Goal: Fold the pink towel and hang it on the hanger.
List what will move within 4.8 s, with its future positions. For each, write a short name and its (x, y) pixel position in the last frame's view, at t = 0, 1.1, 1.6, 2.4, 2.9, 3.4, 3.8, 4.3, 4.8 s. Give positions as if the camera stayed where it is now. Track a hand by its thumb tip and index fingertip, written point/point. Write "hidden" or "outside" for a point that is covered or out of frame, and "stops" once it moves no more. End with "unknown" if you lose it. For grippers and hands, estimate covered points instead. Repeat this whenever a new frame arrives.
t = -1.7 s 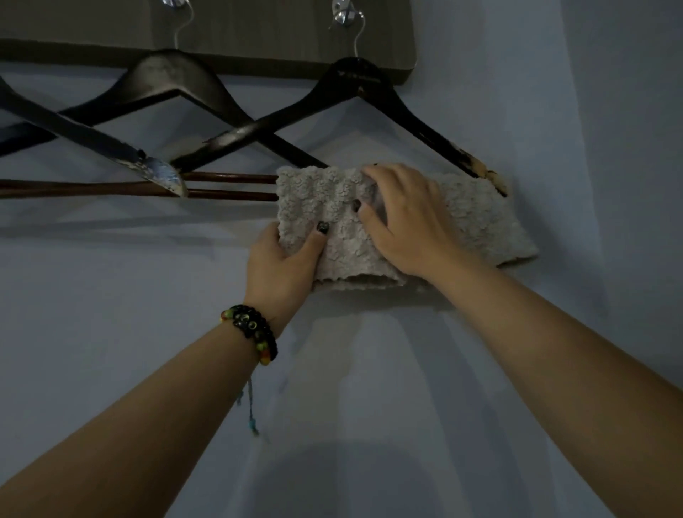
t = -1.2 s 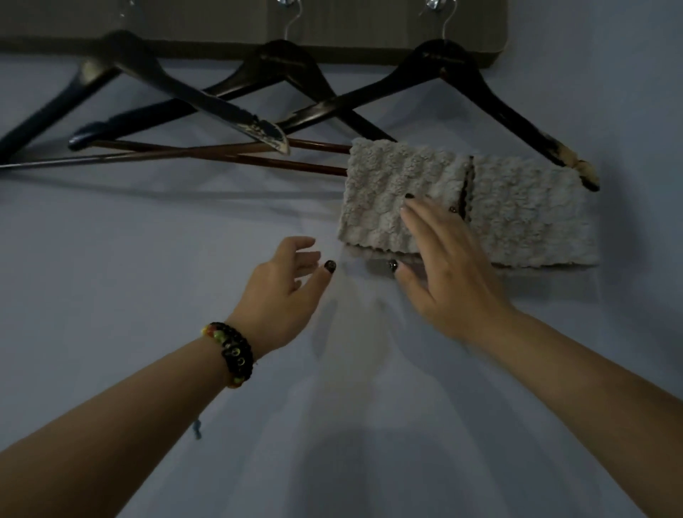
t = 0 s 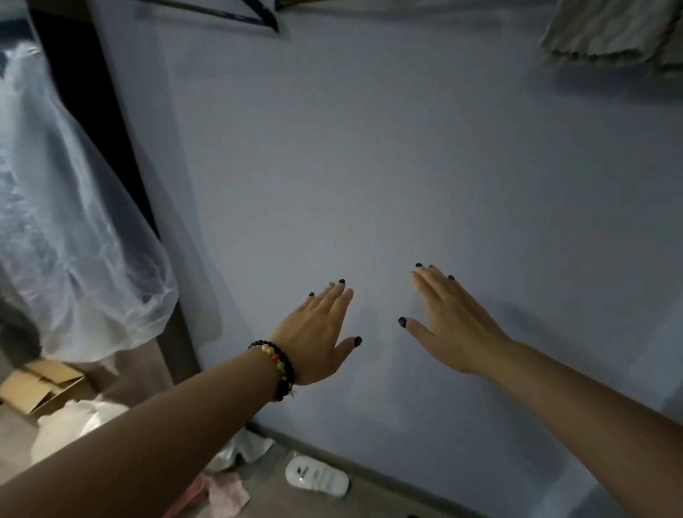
pink speckled towel: (226, 494) (226, 494) (226, 494) (226, 494) (223, 503) (224, 497) (203, 459) (179, 454) (177, 449)
gray textured towel: hidden (188, 423) (188, 423) (188, 423) (188, 423) (188, 423) (188, 423) (197, 427) (187, 406)
left hand: (361, 332)/(350, 281) (158, 414)/(161, 377) (143, 395)/(138, 373) (183, 453)/(180, 436) (181, 450)/(179, 434) (179, 448)/(181, 434) (198, 451)/(204, 435) (172, 434)/(175, 432) (173, 428)/(174, 425)
right hand: (404, 312)/(414, 266) (190, 408)/(211, 371) (176, 387)/(192, 361) (200, 448)/(211, 437) (203, 474)/(204, 480) (203, 471)/(207, 475) (191, 427)/(191, 423) (198, 433)/(208, 414) (195, 403)/(196, 402)

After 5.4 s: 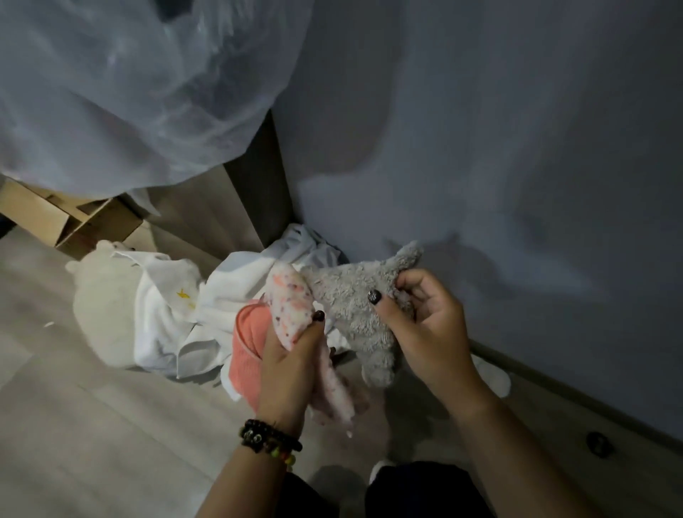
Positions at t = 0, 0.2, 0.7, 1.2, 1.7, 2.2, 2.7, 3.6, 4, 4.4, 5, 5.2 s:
pink speckled towel: (315, 347) (328, 356) (457, 297) hidden hidden hidden hidden hidden hidden hidden hidden hidden
gray textured towel: (361, 308) (415, 337) hidden hidden hidden hidden hidden hidden hidden hidden hidden hidden
left hand: (325, 322)/(321, 300) (347, 311)/(351, 301) unknown
right hand: (374, 301)/(387, 293) (435, 303)/(459, 291) unknown

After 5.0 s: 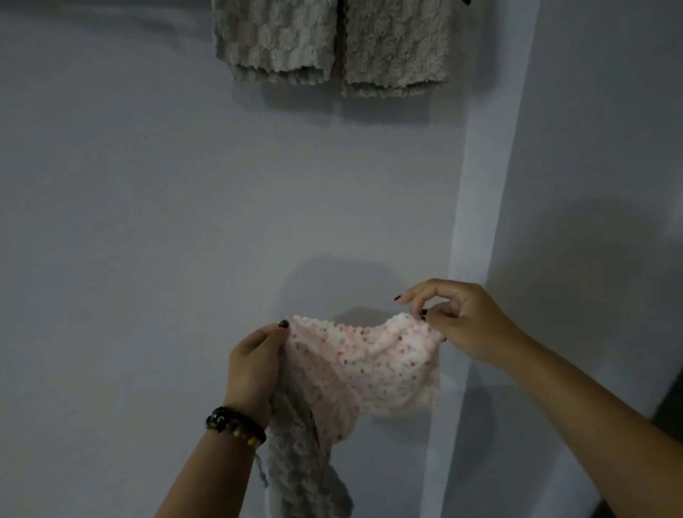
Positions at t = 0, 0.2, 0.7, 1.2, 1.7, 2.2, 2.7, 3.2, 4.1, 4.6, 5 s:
pink speckled towel: (363, 368) (355, 368) (310, 363) (319, 356) (362, 396) (364, 394) (320, 350) (339, 329) (311, 211) (281, 115) (230, 28)
gray textured towel: (299, 454) (291, 449) (268, 436) (265, 429) (287, 436) (289, 445) (251, 426) (254, 387) (281, 319) (179, 237) (179, 183)
left hand: (286, 327)/(299, 330) (284, 311)/(297, 318) (248, 306)/(259, 314) (281, 306)/(291, 312) (320, 312)/(336, 316) (335, 334)/(342, 324) (292, 304)/(301, 297) (294, 282)/(294, 283) (243, 154)/(245, 157) (165, 65)/(162, 58) (159, 2)/outside
right hand: (429, 317)/(416, 318) (403, 322)/(387, 319) (364, 331)/(348, 307) (352, 304)/(346, 312) (328, 312)/(339, 295) (331, 315)/(338, 310) (343, 311)/(373, 315) (355, 270)/(363, 242) (332, 176)/(323, 138) (303, 98)/(289, 28) (249, 13)/outside

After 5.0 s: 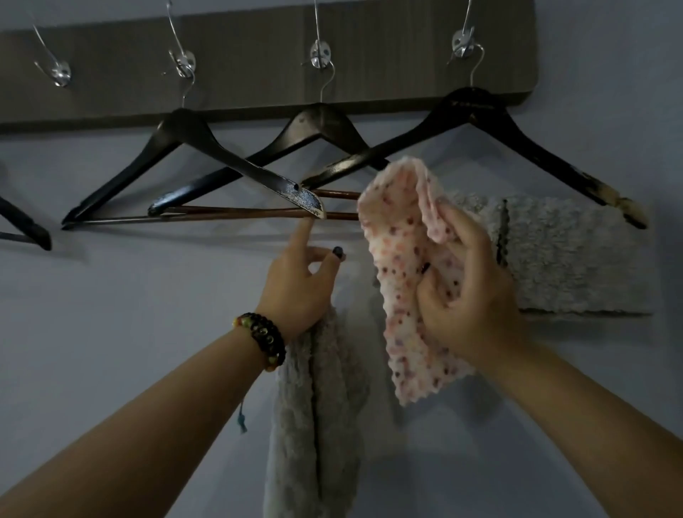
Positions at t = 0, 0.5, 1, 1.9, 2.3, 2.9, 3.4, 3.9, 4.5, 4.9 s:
pink speckled towel: (406, 278) (418, 181) (450, 169) (412, 132) (427, 183) (448, 214) (417, 215) (399, 235) (388, 239) (397, 243)
gray textured towel: (315, 411) (334, 372) (343, 361) (386, 372) (356, 380) (349, 394) (379, 401) (300, 399) (347, 418) (322, 419)
folded gray textured towel: (480, 219) (480, 219) (480, 219) (494, 269) (505, 273) (538, 282) (511, 257) (500, 266) (492, 254) (506, 247)
black wooden hanger with chipped ends: (472, 137) (472, 137) (410, 119) (552, 96) (530, 101) (494, 104) (473, 114) (484, 127) (490, 130) (490, 130)
left hand: (336, 248)/(314, 208) (318, 194)/(325, 201) (329, 139)/(340, 143) (376, 102)/(404, 95) (381, 163)/(392, 106) (413, 187)/(403, 166) (391, 197)/(386, 198) (333, 201)/(325, 218) (367, 241)/(366, 245) (382, 261)/(376, 256)
right hand: (423, 262)/(439, 200) (409, 171)/(467, 108) (446, 153)/(501, 95) (419, 67)/outside (444, 85)/(453, 29) (426, 129)/(435, 65) (458, 142)/(448, 128) (438, 183)/(457, 206) (461, 211)/(445, 186) (490, 188)/(461, 188)

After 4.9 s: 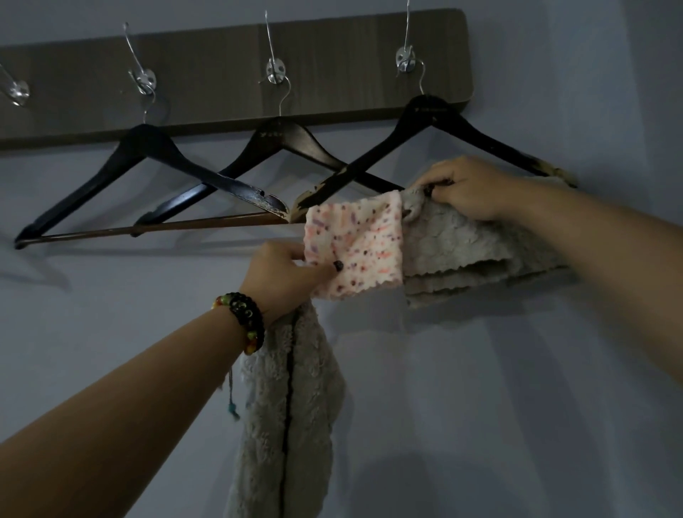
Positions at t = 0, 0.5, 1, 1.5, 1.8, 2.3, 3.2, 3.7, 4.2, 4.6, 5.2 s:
pink speckled towel: (355, 244) (340, 239) (353, 248) (355, 249) (356, 250) (325, 252) stops
gray textured towel: (288, 406) (319, 402) (326, 405) (333, 421) (341, 439) outside hidden hidden hidden hidden hidden
folded gray textured towel: (454, 241) (432, 245) (438, 251) (437, 251) (411, 278) stops
left hand: (337, 261)/(333, 256) (344, 238)/(338, 248) (356, 259)/(333, 275) (359, 265)/(338, 279) (363, 270)/(352, 276) (345, 278)/(319, 292) unknown
right hand: (431, 191)/(408, 191) (406, 193)/(393, 185) (416, 204)/(424, 202) (424, 202)/(434, 188) (397, 255)/(418, 287) (403, 341)/(405, 336) outside unknown

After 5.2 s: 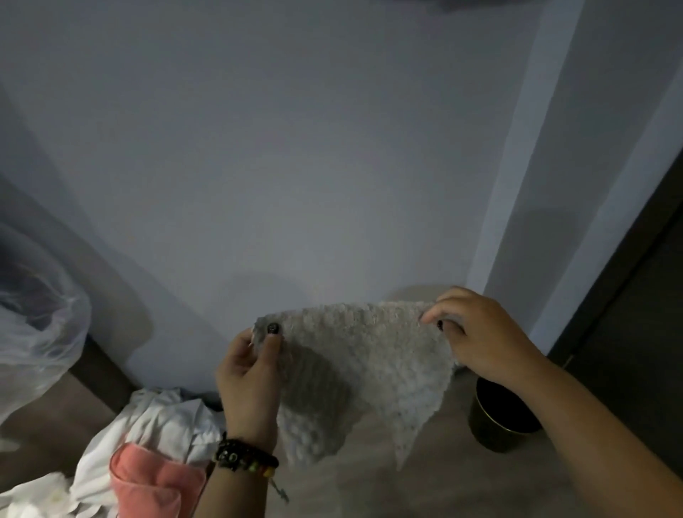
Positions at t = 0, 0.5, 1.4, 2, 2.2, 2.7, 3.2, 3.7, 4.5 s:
gray textured towel: (357, 368) (324, 328) (343, 209) (326, 191) (319, 190) (347, 158) (355, 139) (346, 112) (347, 15)
left hand: (274, 332)/(281, 336) (282, 302)/(289, 302) (321, 180)/(331, 180) (311, 155)/(321, 162) (298, 152)/(306, 158) (310, 128)/(316, 131) (341, 99)/(333, 106) (314, 48)/(316, 61) outside
right hand: (441, 320)/(415, 326) (388, 305)/(366, 304) (342, 178)/(340, 171) (325, 161)/(329, 162) (330, 174)/(349, 175) (357, 128)/(383, 129) (369, 103)/(376, 102) (371, 47)/(378, 70) outside

